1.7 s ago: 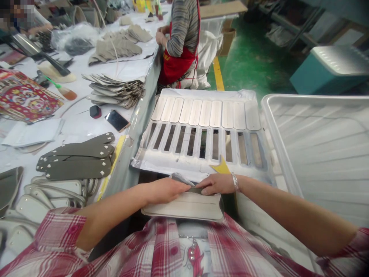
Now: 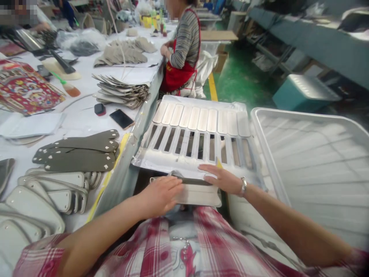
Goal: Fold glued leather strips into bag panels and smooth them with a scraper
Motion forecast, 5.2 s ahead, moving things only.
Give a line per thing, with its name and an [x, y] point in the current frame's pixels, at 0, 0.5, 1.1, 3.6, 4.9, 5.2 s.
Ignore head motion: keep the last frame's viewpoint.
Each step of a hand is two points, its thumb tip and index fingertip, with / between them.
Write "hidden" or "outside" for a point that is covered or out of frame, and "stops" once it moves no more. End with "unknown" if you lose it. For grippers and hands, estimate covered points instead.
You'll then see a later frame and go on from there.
yellow forked scraper: [219, 164] [219, 164] [219, 164] [219, 164] [241, 184] [231, 196]
olive leather bag with cream base: [186, 192] [186, 195] [186, 193] [180, 187] [192, 196] [188, 196]
left hand: [178, 200]/[183, 188] [201, 208]/[200, 208] [200, 201]/[199, 203] [147, 192]/[148, 185] [227, 188]/[225, 189] [217, 167]/[219, 191]
right hand: [205, 182]/[198, 175] [218, 210]/[215, 209] [214, 204]/[220, 210] [155, 193]/[147, 213] [238, 179]/[240, 186] [226, 182]/[232, 191]

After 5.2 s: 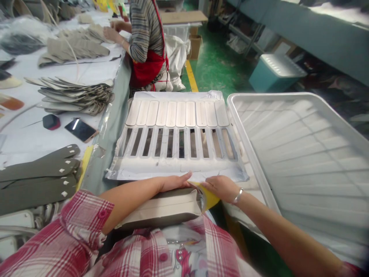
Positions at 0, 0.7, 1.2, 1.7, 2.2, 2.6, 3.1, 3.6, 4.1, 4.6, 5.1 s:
yellow forked scraper: [209, 195] [204, 194] [204, 193] [206, 196] [209, 193] [212, 189] [210, 180] [219, 202] [232, 235] [217, 228] [214, 223]
olive leather bag with cream base: [161, 209] [159, 209] [160, 208] [161, 213] [163, 209] [163, 208] [168, 210] [168, 212] [161, 208] [161, 208] [157, 207]
left hand: [189, 170]/[196, 194] [191, 176]/[187, 191] [190, 184]/[190, 189] [192, 189]/[194, 190] [190, 185]/[188, 189] [192, 186]/[190, 189] [193, 192]/[194, 193] [198, 197]/[200, 189] [195, 219]/[192, 185] [194, 214]/[199, 185] [190, 211]/[200, 187]
right hand: [201, 183]/[210, 190] [190, 179]/[196, 185] [188, 180]/[195, 184] [190, 184]/[197, 187] [193, 177]/[200, 184] [192, 182]/[199, 181] [187, 187]/[194, 183] [201, 192]/[205, 193] [222, 218]/[214, 216] [206, 212]/[205, 211] [200, 207]/[203, 211]

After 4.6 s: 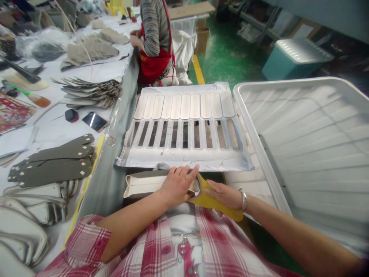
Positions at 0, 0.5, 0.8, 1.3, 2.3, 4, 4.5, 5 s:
yellow forked scraper: [212, 202] [210, 198] [207, 197] [194, 196] [199, 158] [136, 170] [149, 174] [154, 172]
left hand: [193, 193]/[197, 166] [189, 191]/[199, 168] [187, 184]/[200, 170] [179, 193]/[190, 168] [188, 200]/[186, 175] unknown
right hand: [203, 189]/[203, 191] [198, 185]/[201, 190] [197, 185]/[198, 190] [192, 184]/[192, 188] [189, 156]/[192, 159] [118, 178]/[131, 173] [128, 172]/[144, 172] [144, 167]/[155, 172]

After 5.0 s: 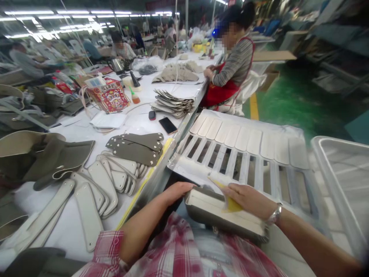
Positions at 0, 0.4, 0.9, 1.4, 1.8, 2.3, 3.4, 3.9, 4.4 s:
yellow forked scraper: [231, 199] [224, 236] [194, 233] [181, 218] [189, 213] [192, 217] [203, 174] [189, 173] [187, 181]
left hand: [193, 186]/[198, 187] [190, 188]/[194, 188] [178, 182]/[194, 183] [181, 184]/[194, 183] [189, 182]/[197, 184] [200, 187]/[197, 182] [188, 198]/[191, 184] [187, 193]/[190, 181] [184, 200]/[189, 187]
right hand: [224, 189]/[226, 197] [218, 219]/[218, 219] [191, 216]/[188, 227] [184, 213]/[178, 218] [190, 210]/[185, 219] [192, 210]/[187, 215] [198, 172]/[195, 170] [181, 174]/[181, 169] [176, 183]/[177, 175]

